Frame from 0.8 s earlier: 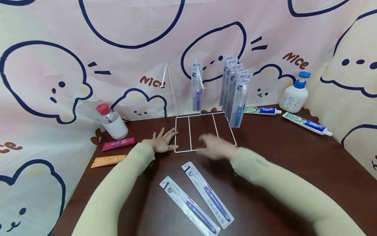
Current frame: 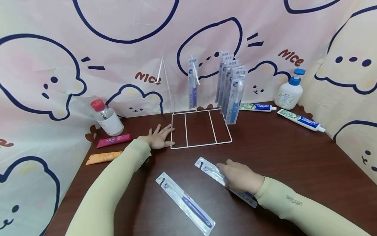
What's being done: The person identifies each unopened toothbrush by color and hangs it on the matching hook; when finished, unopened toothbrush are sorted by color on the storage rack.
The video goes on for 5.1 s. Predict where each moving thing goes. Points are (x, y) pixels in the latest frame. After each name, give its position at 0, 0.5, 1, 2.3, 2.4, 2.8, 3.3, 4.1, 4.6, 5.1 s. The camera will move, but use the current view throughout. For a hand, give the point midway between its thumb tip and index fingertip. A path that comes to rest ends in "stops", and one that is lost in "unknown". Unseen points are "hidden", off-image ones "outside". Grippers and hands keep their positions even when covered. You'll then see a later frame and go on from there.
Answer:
packaged purple toothbrush: (225, 182) (221, 162) (211, 124) (197, 94) (197, 92) stops
packaged purple toothbrush: (184, 203) (184, 203) (184, 203) (184, 203) (184, 203) (184, 203) (184, 203) (188, 202) (201, 188) (210, 176)
right hand: (218, 176) (222, 166) (206, 130) (190, 97) (190, 95) (189, 93) (195, 121) (180, 198) (197, 188) (205, 177)

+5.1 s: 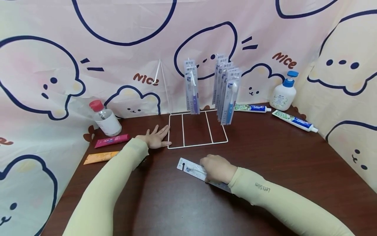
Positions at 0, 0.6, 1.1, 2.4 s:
packaged purple toothbrush: (206, 175) (199, 130) (196, 108) (194, 99)
right hand: (201, 175) (199, 130) (194, 109) (192, 99)

